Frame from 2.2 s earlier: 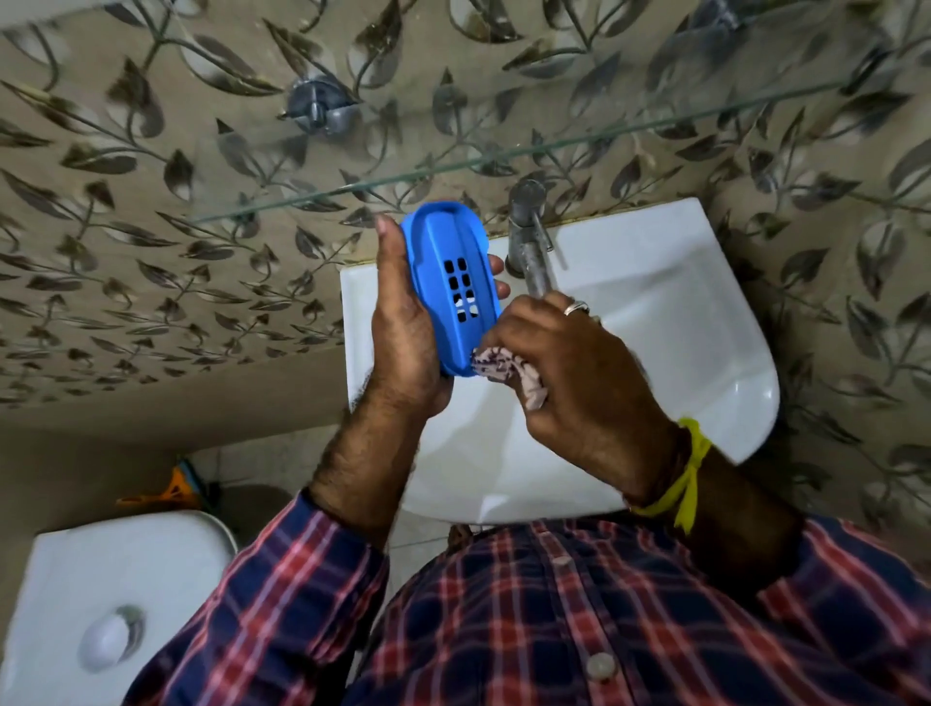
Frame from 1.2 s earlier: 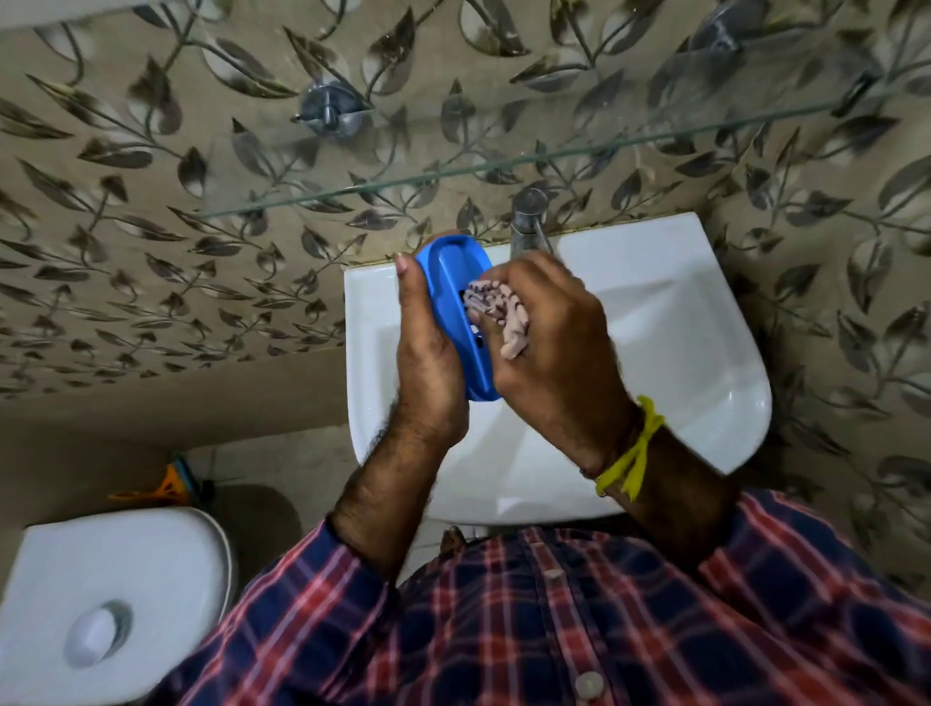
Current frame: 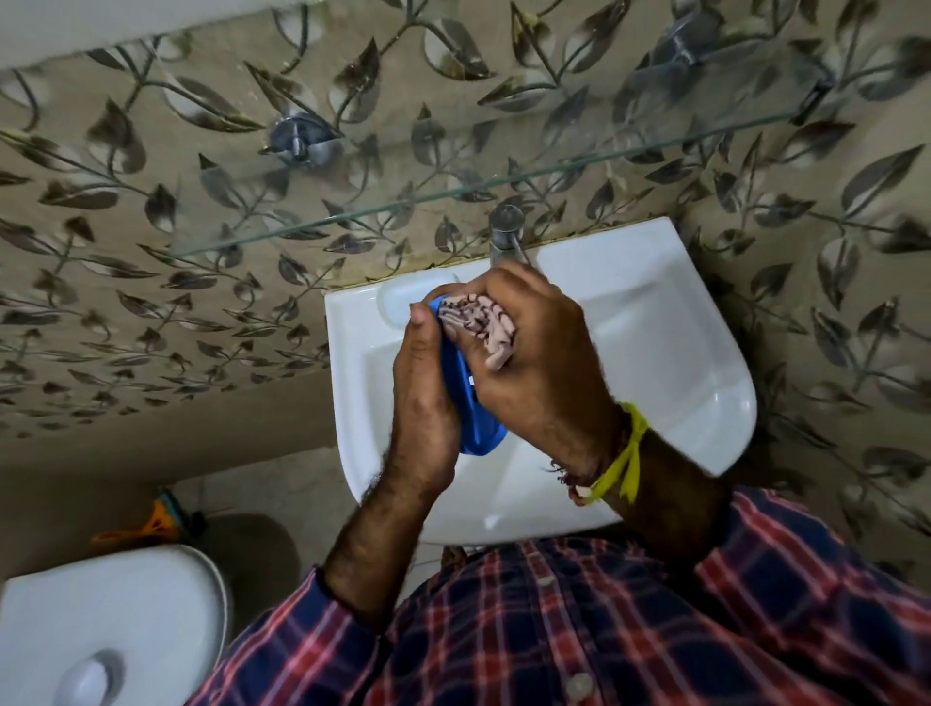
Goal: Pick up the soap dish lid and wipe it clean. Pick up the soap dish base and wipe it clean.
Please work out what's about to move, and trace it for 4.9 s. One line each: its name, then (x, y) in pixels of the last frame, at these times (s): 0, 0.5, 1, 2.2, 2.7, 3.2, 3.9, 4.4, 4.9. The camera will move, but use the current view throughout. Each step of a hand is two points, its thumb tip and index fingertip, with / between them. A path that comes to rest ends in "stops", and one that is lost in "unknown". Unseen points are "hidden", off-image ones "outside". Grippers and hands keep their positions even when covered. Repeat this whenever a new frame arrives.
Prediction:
blue slotted soap dish base: (467, 378) (454, 354) (462, 340) (446, 360) (477, 338) (510, 128) (504, 125) (494, 132) (494, 132)
white printed soap dish lid: (413, 296) (413, 296) (413, 296) (413, 296) (413, 296) (413, 296) (413, 296) (413, 296) (414, 330)
pink checked cloth: (482, 325) (497, 323) (509, 331) (511, 440) (541, 397) (567, 339) (557, 334) (538, 366) (535, 366)
left hand: (419, 306)/(478, 303) (403, 294)/(461, 288) (410, 294)/(459, 297) (405, 323)/(438, 317) (506, 342)/(466, 315) (551, 174)/(514, 51) (545, 142)/(507, 16) (399, 298)/(397, 337) (405, 306)/(396, 306)
right hand: (460, 320)/(463, 302) (480, 329)/(488, 314) (486, 335)/(498, 325) (462, 428)/(463, 411) (531, 368)/(521, 353) (561, 298)/(556, 292) (549, 296)/(543, 293) (527, 329)/(528, 331) (519, 330)/(522, 319)

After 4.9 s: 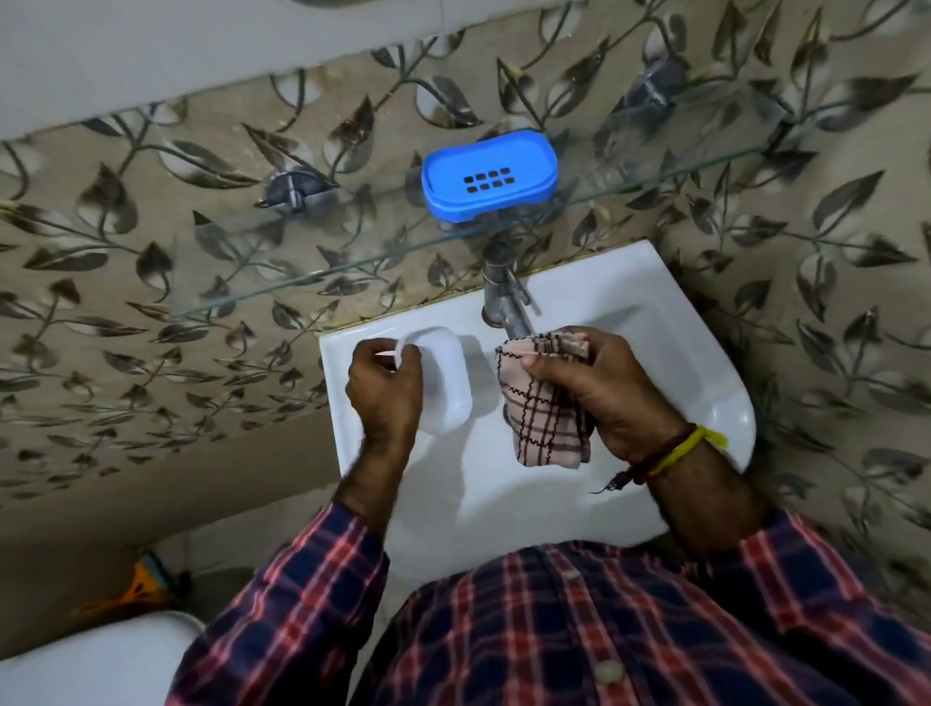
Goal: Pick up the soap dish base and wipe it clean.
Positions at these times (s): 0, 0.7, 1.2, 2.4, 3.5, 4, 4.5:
white printed soap dish lid: (438, 378) (607, 414) (676, 433) (557, 427) (621, 432) (601, 429) (576, 437)
pink checked cloth: (545, 397) (558, 400) (580, 414) (557, 439) (601, 441) (576, 435) (562, 443)
left hand: (407, 345)/(397, 345) (481, 338)/(497, 309) (534, 351)/(539, 319) (511, 340)/(537, 320) (632, 421)/(578, 332) (524, 368)/(541, 349) (507, 359)/(544, 371)
right hand: (527, 364)/(529, 352) (544, 355)/(530, 344) (549, 378)/(537, 351) (522, 417)/(514, 411) (562, 361)/(528, 352) (553, 392)/(515, 372) (528, 427)/(510, 401)

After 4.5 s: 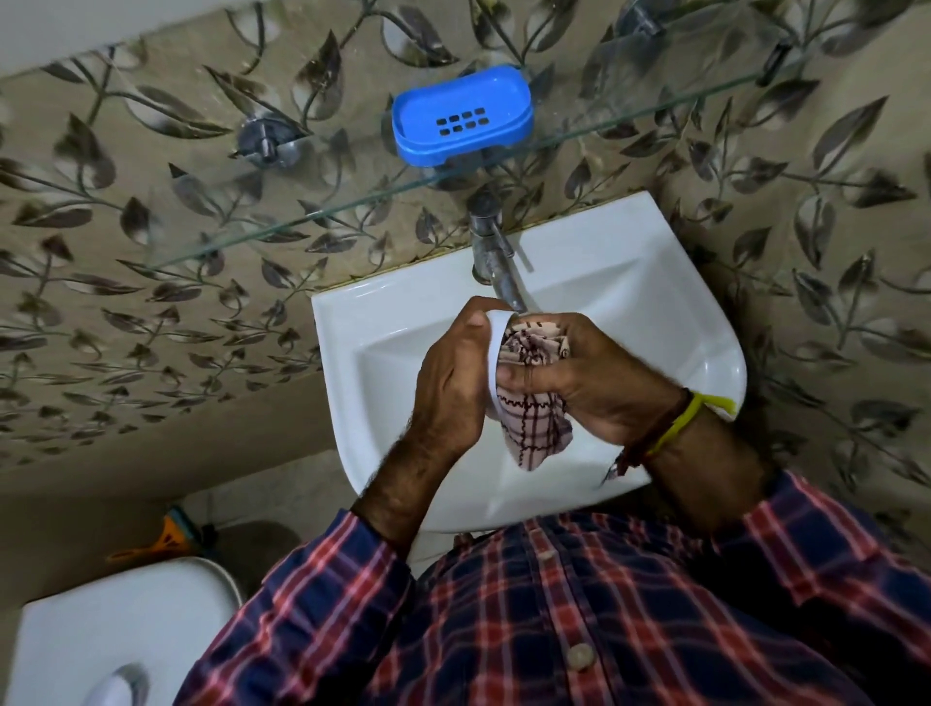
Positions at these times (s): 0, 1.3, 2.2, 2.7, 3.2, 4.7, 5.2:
white printed soap dish lid: (498, 361) (509, 357) (493, 358) (487, 365) (506, 348) (485, 384) (504, 368)
pink checked cloth: (532, 390) (547, 362) (540, 381) (536, 382) (553, 364) (533, 371) (568, 366)
left hand: (476, 306)/(516, 320) (500, 309)/(513, 280) (482, 311)/(502, 290) (474, 313)/(499, 309) (524, 326)/(518, 282) (385, 290)/(517, 325) (440, 308)/(527, 314)
right hand: (497, 374)/(483, 350) (512, 317)/(494, 310) (499, 390)/(508, 336) (496, 399)/(508, 338) (508, 314)/(526, 307) (494, 366)/(513, 326) (536, 312)/(547, 297)

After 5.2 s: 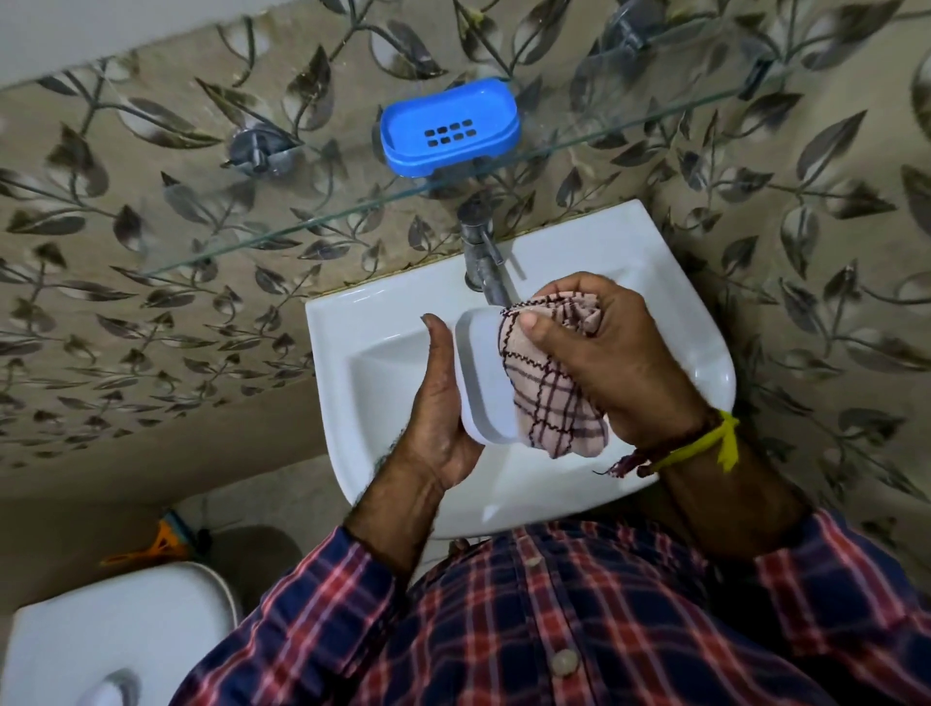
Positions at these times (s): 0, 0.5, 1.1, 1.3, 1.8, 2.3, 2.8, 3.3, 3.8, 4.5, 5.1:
white printed soap dish lid: (492, 376) (496, 400) (490, 397) (472, 381) (472, 381) (474, 351) (477, 354) (480, 362) (487, 375) (473, 366) (495, 369)
pink checked cloth: (553, 374) (504, 347) (512, 371) (492, 373) (485, 385) (487, 397) (498, 361) (496, 325) (497, 330) (496, 379) (505, 405)
left hand: (427, 316)/(515, 322) (445, 331)/(524, 325) (444, 324)/(520, 320) (427, 319)/(513, 326) (427, 324)/(511, 337) (429, 299)/(501, 318) (435, 296)/(510, 306) (433, 305)/(508, 302) (441, 313)/(512, 306) (434, 311)/(492, 319) (461, 312)/(506, 304)
right hand: (521, 321)/(532, 306) (484, 343)/(491, 360) (483, 339)/(497, 348) (474, 372)/(487, 391) (461, 392)/(467, 407) (466, 413)/(465, 405) (483, 369)/(494, 371) (475, 332)/(478, 322) (478, 324)/(477, 320) (485, 372)/(481, 372) (484, 419)/(504, 414)

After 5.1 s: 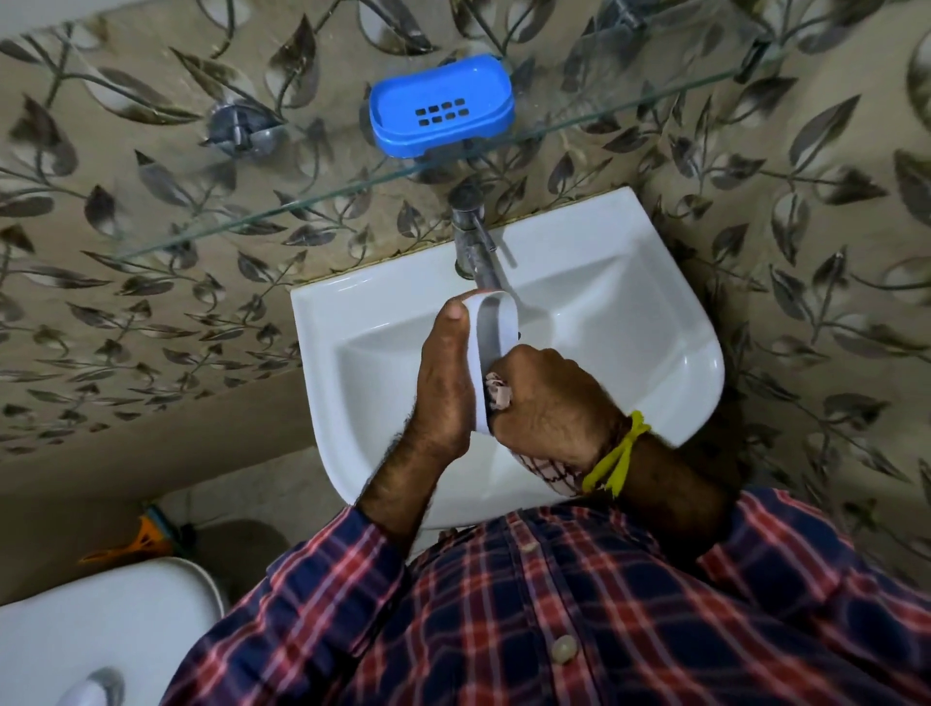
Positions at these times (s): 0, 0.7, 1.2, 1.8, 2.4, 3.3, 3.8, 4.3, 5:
white printed soap dish lid: (489, 357) (479, 361) (483, 385) (455, 379) (444, 376) (406, 362) (473, 390) (452, 394) (442, 399)
pink checked cloth: (499, 393) (516, 367) (494, 322) (469, 340) (449, 341) (465, 366) (478, 356) (494, 367) (493, 350)
left hand: (454, 298)/(500, 289) (451, 303)/(474, 283) (458, 308)/(471, 328) (411, 302)/(448, 324) (396, 305)/(441, 323) (348, 302)/(402, 307) (487, 424)/(456, 364) (481, 430)/(451, 397) (480, 417)/(470, 383)
right hand: (477, 408)/(498, 403) (475, 351)/(479, 344) (479, 319)/(464, 295) (473, 336)/(440, 318) (455, 351)/(419, 322) (426, 382)/(434, 340) (457, 387)/(448, 353) (481, 371)/(453, 359) (464, 357)/(446, 339)

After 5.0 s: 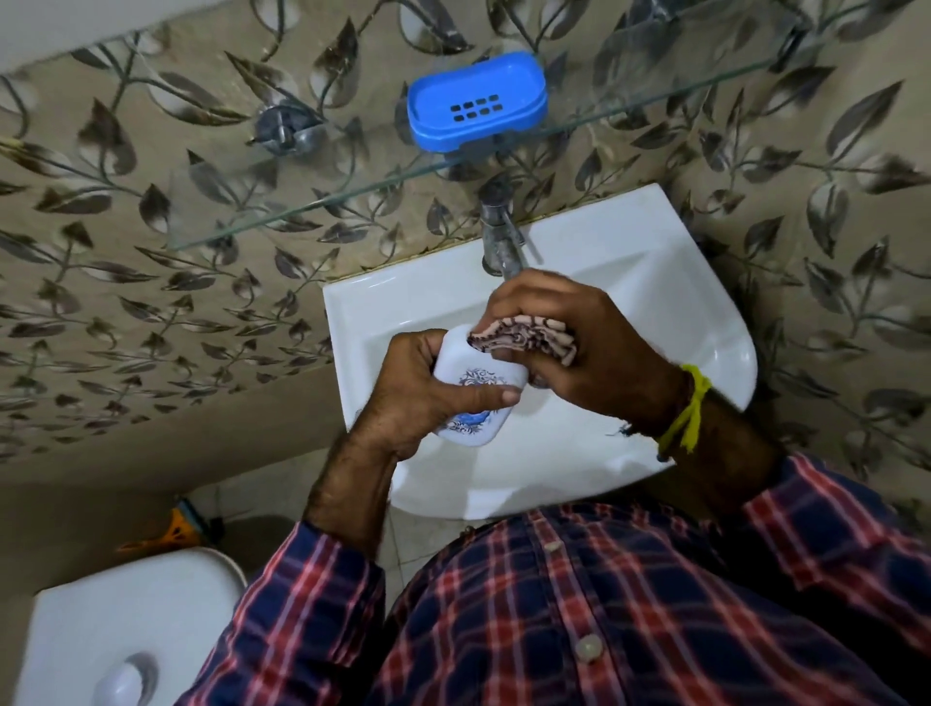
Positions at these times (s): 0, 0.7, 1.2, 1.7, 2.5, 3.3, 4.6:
white printed soap dish lid: (476, 386) (467, 373) (485, 374) (477, 377) (424, 390) (467, 378) (496, 381)
pink checked cloth: (527, 338) (531, 318) (509, 326) (528, 342) (528, 389) (525, 346) (558, 350)
left hand: (513, 404)/(503, 371) (506, 371)/(484, 328) (519, 382)/(478, 353) (497, 388)/(469, 350) (437, 392)/(420, 346) (480, 410)/(461, 347) (450, 327)/(509, 337)
right hand: (498, 345)/(480, 327) (491, 325)/(486, 297) (477, 343)/(468, 310) (505, 343)/(488, 326) (495, 390)/(483, 378) (491, 373)/(487, 342) (531, 340)/(536, 316)

